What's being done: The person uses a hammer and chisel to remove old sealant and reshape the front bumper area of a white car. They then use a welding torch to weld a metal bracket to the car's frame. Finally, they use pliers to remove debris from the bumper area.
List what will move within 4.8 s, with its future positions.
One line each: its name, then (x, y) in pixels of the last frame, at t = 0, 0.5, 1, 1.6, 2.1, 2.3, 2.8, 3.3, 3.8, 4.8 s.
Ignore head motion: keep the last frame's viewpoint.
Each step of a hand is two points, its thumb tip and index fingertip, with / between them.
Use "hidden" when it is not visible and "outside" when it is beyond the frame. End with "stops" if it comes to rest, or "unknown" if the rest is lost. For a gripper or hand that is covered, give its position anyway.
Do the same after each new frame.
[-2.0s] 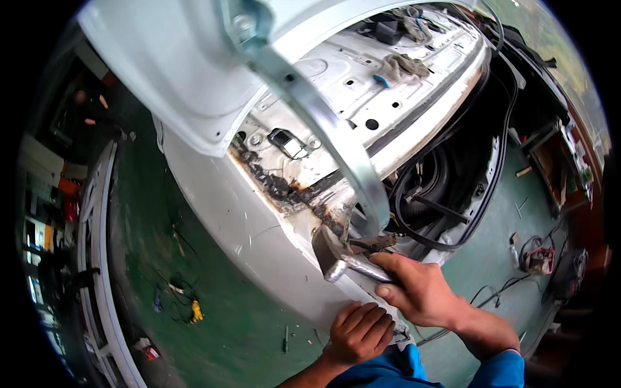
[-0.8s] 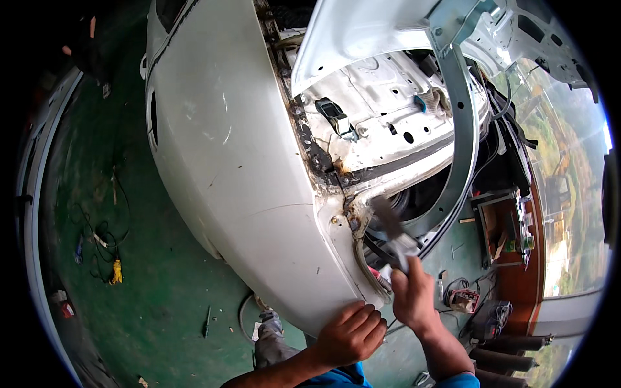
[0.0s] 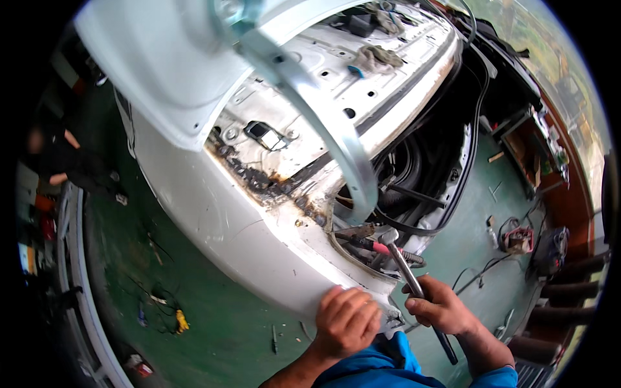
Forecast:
steel body hammer with metal handle: (411, 281) (385, 289) (375, 293) (336, 304) (336, 302) (333, 304) (425, 310) (383, 267) stops
left hand: (376, 309)/(374, 302) (359, 303)/(359, 298) (335, 301)/(337, 295) (304, 309)/(307, 305) (301, 311)/(303, 307) (301, 313)/(304, 309) (305, 304)/(309, 299) (301, 271)/(293, 251) (298, 275)/(290, 252) (311, 266)/(304, 253)
right hand: (409, 302)/(405, 295) (384, 303)/(384, 269) (370, 302)/(380, 270) (325, 305)/(357, 281) (323, 303)/(357, 280) (316, 307)/(354, 283) (416, 312)/(429, 287) (380, 263)/(361, 244) (381, 258)/(357, 240) (383, 269)/(361, 242)

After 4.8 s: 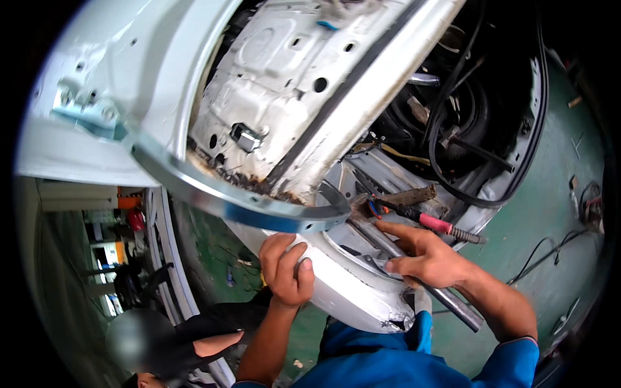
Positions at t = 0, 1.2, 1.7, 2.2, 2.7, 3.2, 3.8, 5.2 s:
steel body hammer with metal handle: (400, 260) (392, 246) (390, 251) (428, 273) (453, 290) (454, 284) (393, 282) (393, 282)
left hand: (308, 259)/(303, 245) (397, 280)/(394, 266) (398, 283)/(393, 276) (392, 282)/(383, 269) (359, 285)/(359, 273) (343, 282)/(341, 267) (342, 281)/(342, 270) (319, 361)/(330, 327)
right hand: (389, 268)/(381, 228) (399, 257)/(394, 241) (403, 253)/(391, 237) (424, 285)/(430, 268) (438, 307)/(443, 278) (445, 298)/(447, 266) (390, 297)/(391, 253) (383, 269)/(381, 243)

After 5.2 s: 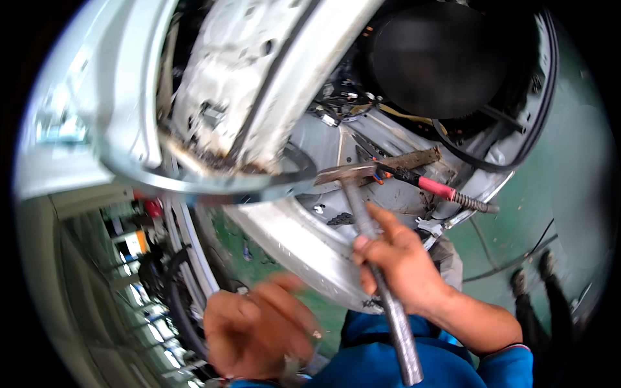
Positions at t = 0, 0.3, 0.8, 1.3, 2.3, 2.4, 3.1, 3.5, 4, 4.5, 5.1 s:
steel body hammer with metal handle: (376, 257) (393, 268) (377, 293) (331, 284) (287, 253) (282, 252) (285, 250) (272, 253) (300, 257) (446, 243) (420, 241)
left hand: (259, 344)/(270, 310) outside outside (266, 210)/(257, 194) (257, 315)/(248, 291) (255, 317)/(245, 293) (263, 324)/(251, 305) (261, 322)/(254, 306) (268, 318)/(264, 301) (285, 207)/(225, 198) (290, 199)/(228, 190)
right hand: (359, 243)/(365, 212) (376, 242)/(376, 210) (365, 271)/(371, 231) (313, 267)/(342, 223) (260, 261)/(266, 266) (258, 261)/(265, 266) (257, 264)/(261, 272) (255, 262)/(258, 269) (279, 273)/(279, 274) (433, 245)/(417, 234) (413, 267)/(415, 230)

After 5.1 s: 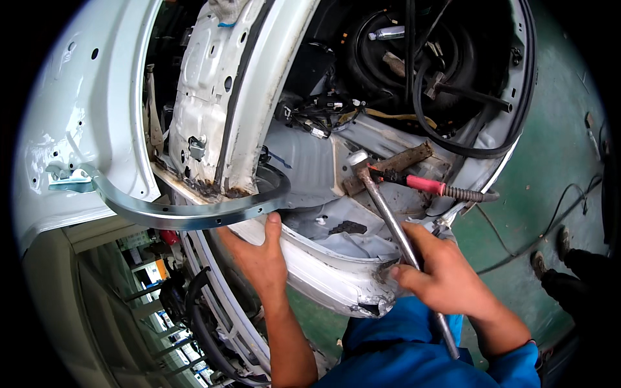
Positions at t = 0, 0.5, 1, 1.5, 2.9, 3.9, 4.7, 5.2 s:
steel body hammer with metal handle: (403, 242) (377, 243) (385, 240) (369, 240) (424, 193) hidden (355, 205) (417, 103)
left hand: (275, 214)/(222, 211) (276, 215)/(225, 212) (283, 211)/(224, 223) (278, 210)/(228, 217) (266, 222)/(236, 219) (296, 195)/(238, 217) (302, 181)/(247, 206) (285, 200)/(229, 219)
right hand: (395, 270)/(398, 232) (370, 257)/(372, 222) (367, 252)/(371, 215) (351, 233)/(348, 215) (413, 203)/(401, 178) (419, 147)/(393, 135) (372, 252)/(345, 215) (427, 172)/(437, 159)

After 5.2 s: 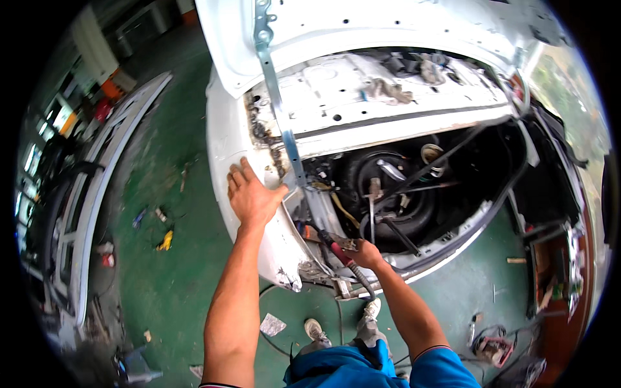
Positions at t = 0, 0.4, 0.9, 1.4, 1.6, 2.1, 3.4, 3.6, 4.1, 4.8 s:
welding torch with red handle: (335, 247) (328, 247) (394, 236) (360, 259) (351, 253) (340, 255) (334, 245) stops
left hand: (284, 187)/(243, 159) (275, 196)/(236, 165) (283, 187)/(236, 160) (281, 190)/(235, 165) (278, 190)/(236, 165) (283, 190)/(238, 163) (280, 194)/(241, 167) stops
right hand: (346, 251)/(356, 251) (325, 260)/(331, 249) (384, 274)/(389, 257) (357, 297)/(364, 270) (347, 289)/(352, 266) (333, 290)/(340, 268) (329, 280)/(335, 262) stops

